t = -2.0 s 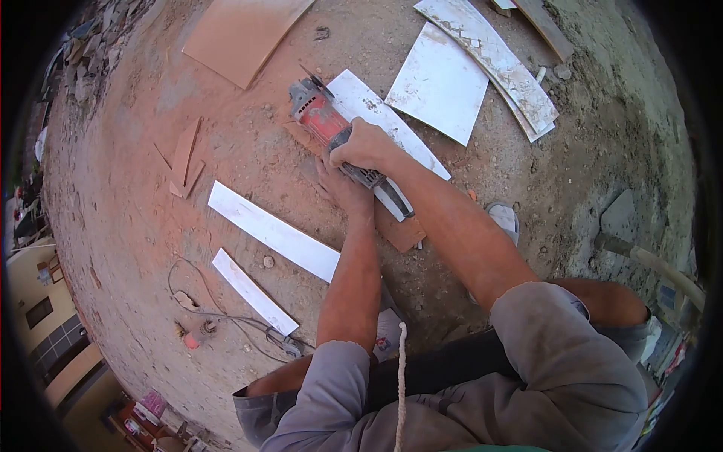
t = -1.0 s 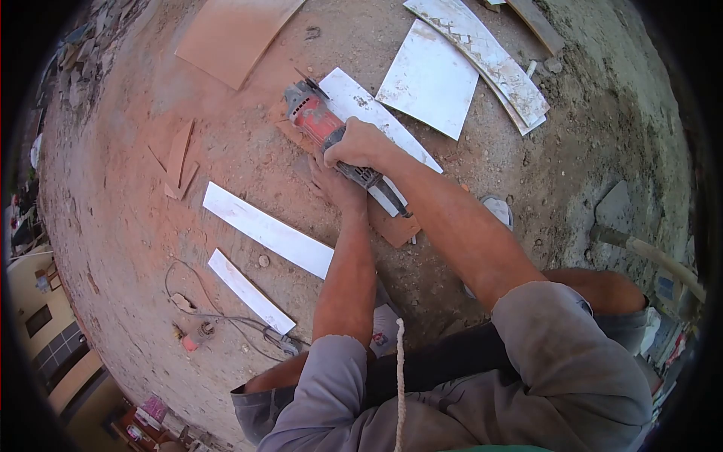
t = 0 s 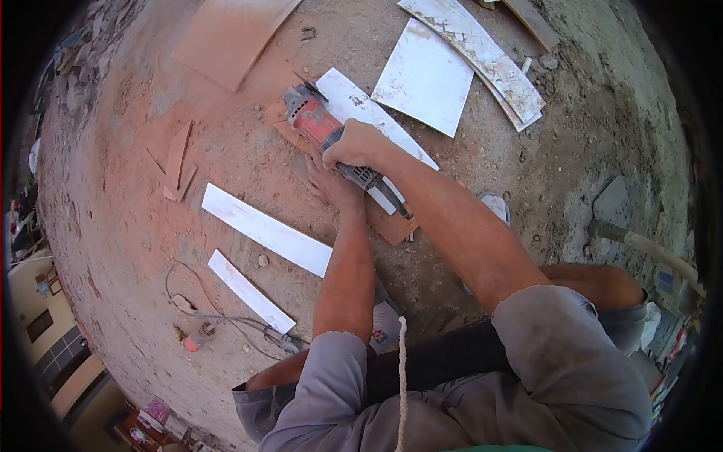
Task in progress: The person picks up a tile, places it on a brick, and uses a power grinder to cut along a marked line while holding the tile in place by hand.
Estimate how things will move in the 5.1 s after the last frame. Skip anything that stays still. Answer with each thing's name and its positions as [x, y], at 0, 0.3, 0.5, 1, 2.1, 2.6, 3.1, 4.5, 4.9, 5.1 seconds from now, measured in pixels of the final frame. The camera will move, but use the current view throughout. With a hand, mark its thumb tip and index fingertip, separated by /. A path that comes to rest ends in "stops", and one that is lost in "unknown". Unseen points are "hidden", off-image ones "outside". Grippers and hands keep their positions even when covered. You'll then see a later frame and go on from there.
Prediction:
red and grey angle grinder: [327, 132] [329, 135] [329, 136] [333, 139] [339, 143] [342, 145] [345, 148] [351, 154] stops
right hand: [331, 165]/[354, 143] [332, 166]/[356, 143] [333, 169]/[357, 145] [337, 172]/[360, 146] [343, 176]/[365, 148] [347, 179]/[368, 153] [350, 182]/[372, 153] [356, 189]/[376, 160] stops

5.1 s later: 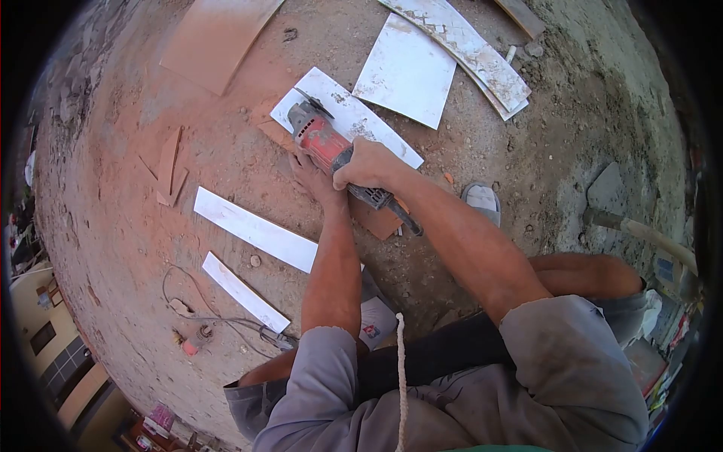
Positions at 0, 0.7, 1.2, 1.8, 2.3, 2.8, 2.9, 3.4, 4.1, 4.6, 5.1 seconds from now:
red and grey angle grinder: [334, 151] [338, 154] [340, 155] [342, 157] [344, 158] [345, 159] [345, 159] [346, 160] [350, 164] [352, 169] [356, 172]
left hand: [328, 150]/[297, 141] [325, 151]/[299, 142] [324, 149]/[299, 140] [324, 152]/[302, 144] [310, 151]/[300, 142] [303, 147]/[291, 132] stops
right hand: [342, 186]/[361, 156] [346, 190]/[365, 158] [350, 192]/[368, 161] [351, 194]/[370, 163] [354, 195]/[372, 164] [354, 197]/[373, 164] [354, 198]/[373, 165] [352, 197]/[372, 166] [356, 201]/[376, 170] [361, 205]/[379, 173] [364, 207]/[383, 176]

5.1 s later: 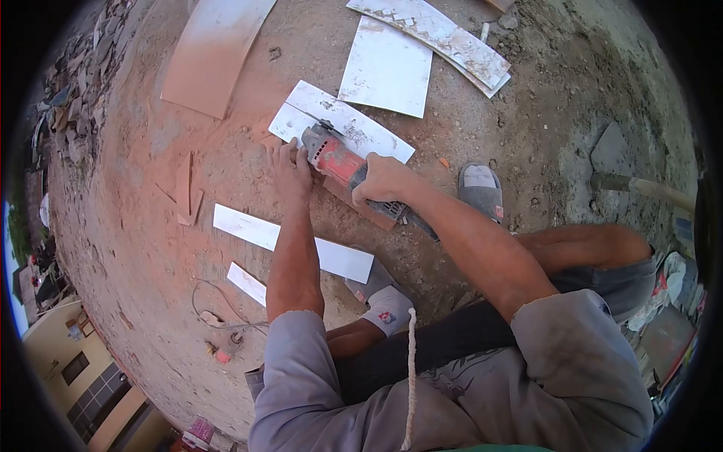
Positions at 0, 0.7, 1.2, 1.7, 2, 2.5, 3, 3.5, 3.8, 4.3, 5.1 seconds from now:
red and grey angle grinder: [349, 169] [352, 170] [356, 173] [359, 175] [362, 175] [365, 179] [366, 179] [373, 183] [374, 184] [372, 184] [380, 188]
right hand: [360, 200]/[376, 170] [363, 203]/[380, 172] [367, 207]/[383, 174] [370, 209]/[387, 176] [373, 210]/[389, 176] [376, 213]/[392, 180] [378, 212]/[392, 179] [391, 221]/[400, 187] [390, 222]/[400, 187] [385, 217]/[398, 184] [393, 225]/[404, 191]

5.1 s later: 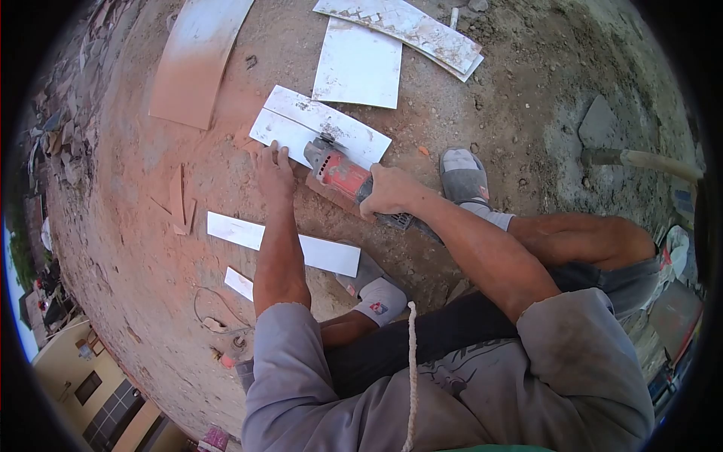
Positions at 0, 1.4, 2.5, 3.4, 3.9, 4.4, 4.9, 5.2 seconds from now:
red and grey angle grinder: [356, 181] [362, 185] [370, 188] [378, 193] [373, 191] [377, 192] [380, 194] [382, 196]
right hand: [371, 215]/[382, 181] [375, 217]/[386, 181] [384, 220]/[395, 187] [395, 225]/[403, 191] [390, 222]/[398, 190] [394, 224]/[402, 193] [397, 226]/[405, 194] [400, 229]/[406, 194]

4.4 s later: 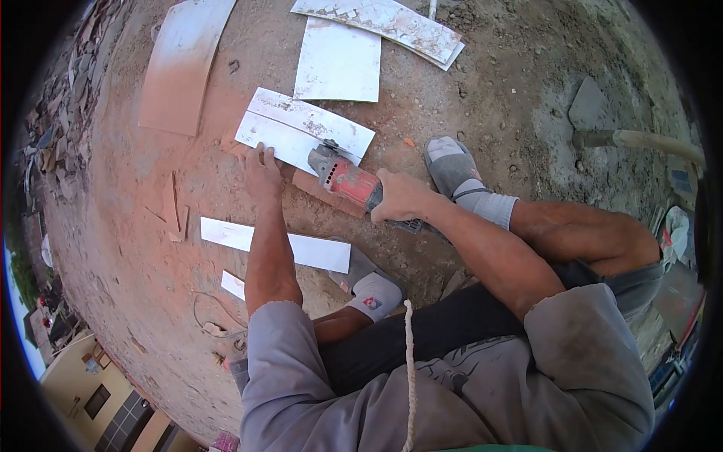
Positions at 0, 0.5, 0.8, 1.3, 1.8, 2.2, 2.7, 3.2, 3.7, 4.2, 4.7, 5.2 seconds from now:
red and grey angle grinder: [361, 186] [364, 188] [367, 190] [368, 191] [372, 192] [376, 194] [379, 195] [383, 196] stops
plain white tile piece: [300, 134] [301, 135] [301, 135] [301, 137] [301, 138] [301, 139] [302, 138] [303, 139] [303, 140] [303, 140] [303, 141] [297, 149]
right hand: [380, 217]/[387, 185] [383, 219]/[390, 186] [386, 221]/[392, 186] [389, 224]/[395, 189] [390, 225]/[399, 191] [394, 225]/[402, 191] [398, 226]/[404, 193] [401, 229]/[407, 195] stops

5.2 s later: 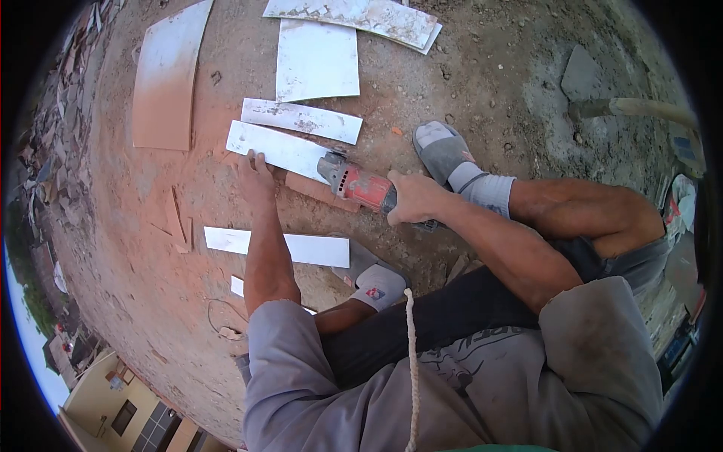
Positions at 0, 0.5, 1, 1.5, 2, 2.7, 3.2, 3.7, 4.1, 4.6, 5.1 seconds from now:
red and grey angle grinder: [375, 190] [357, 186] [354, 186] [366, 86] [336, 107] [343, 7] outside outside outside outside [446, 12]
plain white tile piece: [285, 151] [283, 151] [279, 149] [268, 155] [238, 251] [268, 305] [276, 302] stops
white tile with zigzag marks: [354, 10] [354, 10] [354, 10] [354, 10] [354, 10] [354, 10] [354, 10] [346, 7] [345, 6] [316, 60] [279, 158]
left hand: [261, 155]/[253, 152] [261, 157]/[249, 153] [261, 156]/[251, 153] [308, 148]/[268, 162] [271, 239]/[240, 259] [284, 281]/[272, 296] [316, 120]/[315, 126] [362, 22]/[344, 38] [361, 20]/[350, 35] [303, 81]/[307, 83] [280, 172]/[270, 175]
right hand: [395, 221]/[398, 186] [378, 217]/[382, 183] [373, 215]/[378, 181] [371, 128]/[373, 102] [345, 138]/[349, 127] [339, 39]/[349, 25] outside [448, 20]/[454, 4] [460, 19]/[463, 6] [471, 27]/[472, 16] [452, 46]/[446, 27]

